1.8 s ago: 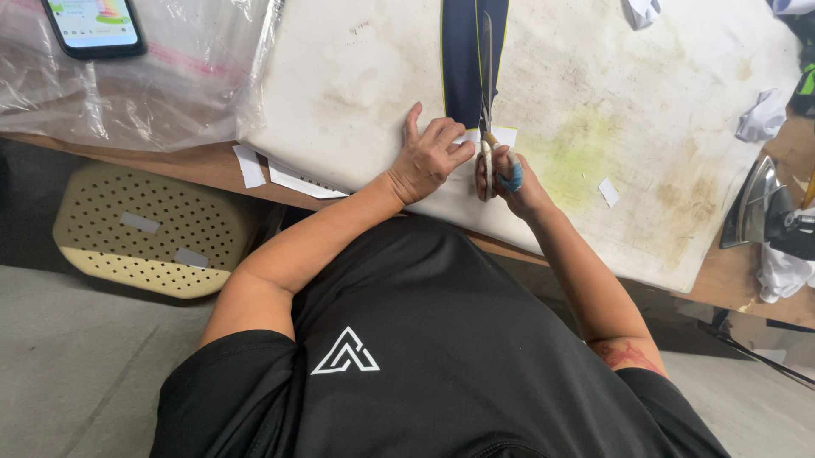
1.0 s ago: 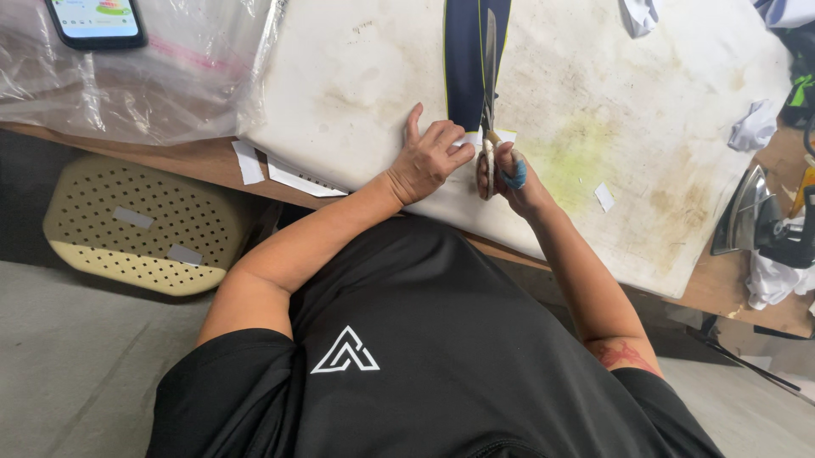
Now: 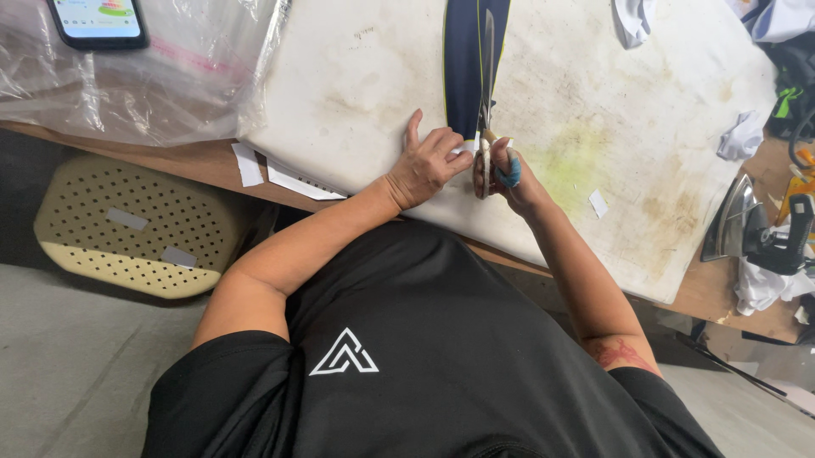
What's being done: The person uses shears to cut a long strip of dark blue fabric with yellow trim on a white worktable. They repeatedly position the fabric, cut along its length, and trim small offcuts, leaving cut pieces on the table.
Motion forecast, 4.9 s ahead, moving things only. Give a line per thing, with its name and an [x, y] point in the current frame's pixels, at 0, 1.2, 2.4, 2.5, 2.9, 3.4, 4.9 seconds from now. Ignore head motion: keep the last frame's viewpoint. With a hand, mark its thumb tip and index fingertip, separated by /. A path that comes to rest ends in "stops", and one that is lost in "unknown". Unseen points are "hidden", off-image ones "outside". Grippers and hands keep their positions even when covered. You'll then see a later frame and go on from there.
large metal shears: [485, 117] [481, 121] [502, 235] [473, 227] [457, 187] [456, 153] [455, 146]
dark blue fabric strip with yellow trim: [474, 70] [475, 65] [449, 92] [445, 99] [443, 111] [445, 112] [447, 103]
left hand: [458, 154]/[464, 157] [460, 158]/[462, 163] [430, 163]/[450, 134] [409, 167]/[423, 132] [413, 190]/[422, 149] [419, 199]/[433, 153] [530, 210]/[489, 185]
right hand: [507, 133]/[477, 169] [482, 134]/[468, 161] [496, 283]/[479, 266] [495, 276]/[463, 271] [477, 223]/[454, 234] [470, 183]/[448, 200] [481, 154]/[452, 165]

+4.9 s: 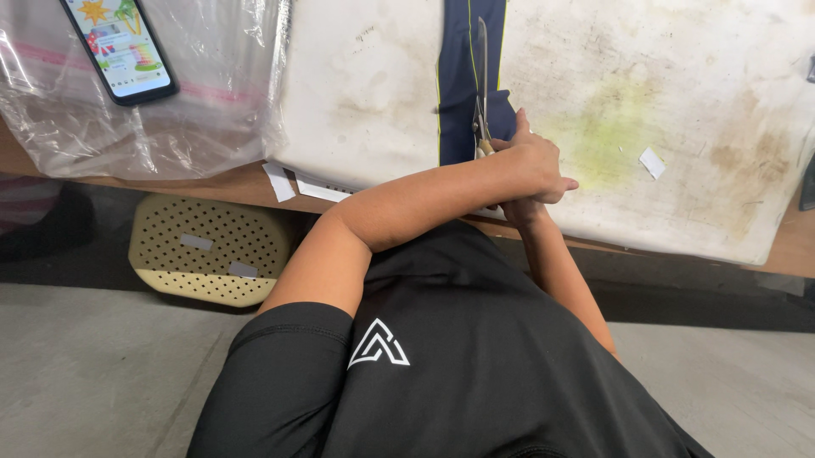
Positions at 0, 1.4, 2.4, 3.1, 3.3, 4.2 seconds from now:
large metal shears: [483, 127] [490, 128] [492, 133] [492, 141] [492, 141] [594, 195]
left hand: [574, 183]/[526, 161] [443, 186]/[458, 160] [440, 188]/[457, 161] [438, 190]/[456, 163] [437, 190]/[455, 164] [511, 216]/[533, 183]
right hand: [511, 131]/[482, 148] [507, 154]/[485, 176] [496, 156]/[495, 181] [492, 169]/[490, 182] [491, 170]/[491, 183] [585, 260]/[555, 230]

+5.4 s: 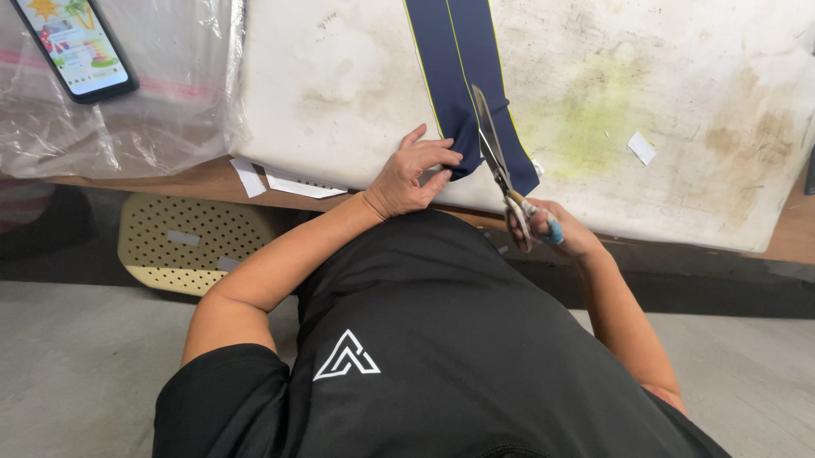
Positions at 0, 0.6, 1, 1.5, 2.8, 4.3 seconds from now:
large metal shears: [503, 179] [495, 145] [493, 148] [492, 152] [494, 142] [510, 192]
left hand: [446, 177]/[457, 163] [449, 180]/[459, 169] [450, 182]/[459, 172] [449, 183]/[459, 174] [455, 187]/[465, 178] [437, 181]/[452, 170]
right hand: [543, 213]/[514, 226] [523, 175]/[503, 193] [523, 181]/[501, 195] [506, 189]/[498, 197] [496, 173]/[496, 184] [539, 241]/[518, 238]

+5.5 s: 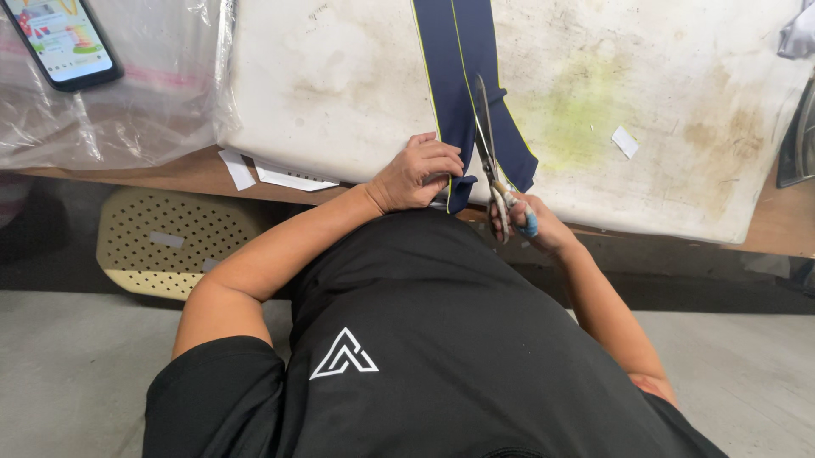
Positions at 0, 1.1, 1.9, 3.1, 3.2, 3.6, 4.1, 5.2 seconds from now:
large metal shears: [492, 169] [488, 158] [491, 152] [490, 147] [492, 147] [491, 131] [493, 130] [505, 181]
left hand: [443, 181]/[456, 177] [445, 190]/[459, 185] [449, 189]/[461, 187] [456, 191]/[465, 187] [457, 191]/[466, 187] [458, 192]/[464, 189] [457, 192]/[467, 189] [429, 174]/[452, 176]
right hand: [521, 205]/[495, 217] [500, 192]/[490, 201] [505, 183]/[495, 195] [495, 177]/[490, 189] [496, 174]/[493, 191] [498, 159]/[498, 179] [499, 157]/[500, 178] [526, 227]/[507, 226]

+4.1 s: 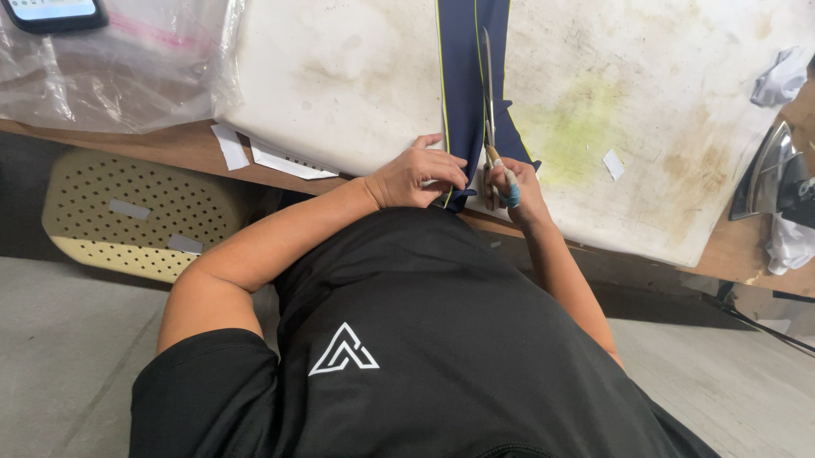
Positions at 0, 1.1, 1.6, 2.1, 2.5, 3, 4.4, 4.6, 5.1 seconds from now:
large metal shears: [490, 135] [495, 187] [574, 225] [492, 201] [491, 154] [490, 144] [489, 154] stops
dark blue fabric strip with yellow trim: [475, 98] [471, 97] [477, 107] stops
left hand: [448, 192]/[459, 190] [422, 171]/[444, 175] [495, 227]/[526, 207] [442, 196]/[453, 188] [443, 193]/[455, 185] [440, 196]/[457, 190] [442, 195]/[459, 192] stops
right hand: [494, 163]/[490, 183] [513, 234]/[491, 230] [539, 277]/[534, 240] [519, 242]/[490, 241] [519, 188]/[488, 198] [519, 183]/[485, 191] [498, 190]/[490, 200] stops

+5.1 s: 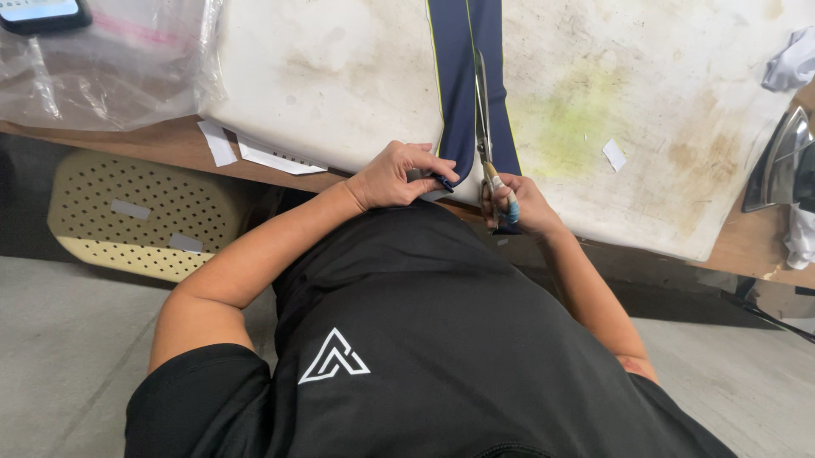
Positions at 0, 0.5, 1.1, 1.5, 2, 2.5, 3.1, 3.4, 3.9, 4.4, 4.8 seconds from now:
large metal shears: [485, 149] [487, 140] [482, 125] [482, 121] [484, 123] [491, 128] [494, 130] [498, 131] [501, 130] [550, 195] [514, 212]
dark blue fabric strip with yellow trim: [472, 102] [470, 91] [465, 89] [466, 91] [467, 92] [469, 92] [470, 92] [469, 92] [465, 85] [468, 76] [472, 89]
left hand: [440, 186]/[454, 181] [462, 82]/[466, 32] [446, 177]/[450, 156] [445, 166]/[451, 164] [449, 169]/[454, 166] [448, 168]/[454, 168] [448, 169]/[456, 169] [447, 170]/[456, 169] [442, 172]/[449, 170] [469, 185]/[491, 155] [451, 205]/[481, 171]
right hand: [494, 183]/[485, 198] [509, 175]/[485, 189] [501, 157]/[479, 174] [504, 158]/[480, 174] [495, 157]/[485, 173] [503, 164]/[494, 175] [502, 164]/[501, 178] [505, 164]/[504, 179] [507, 164]/[510, 179] [552, 241]/[531, 235] [524, 263]/[497, 247]

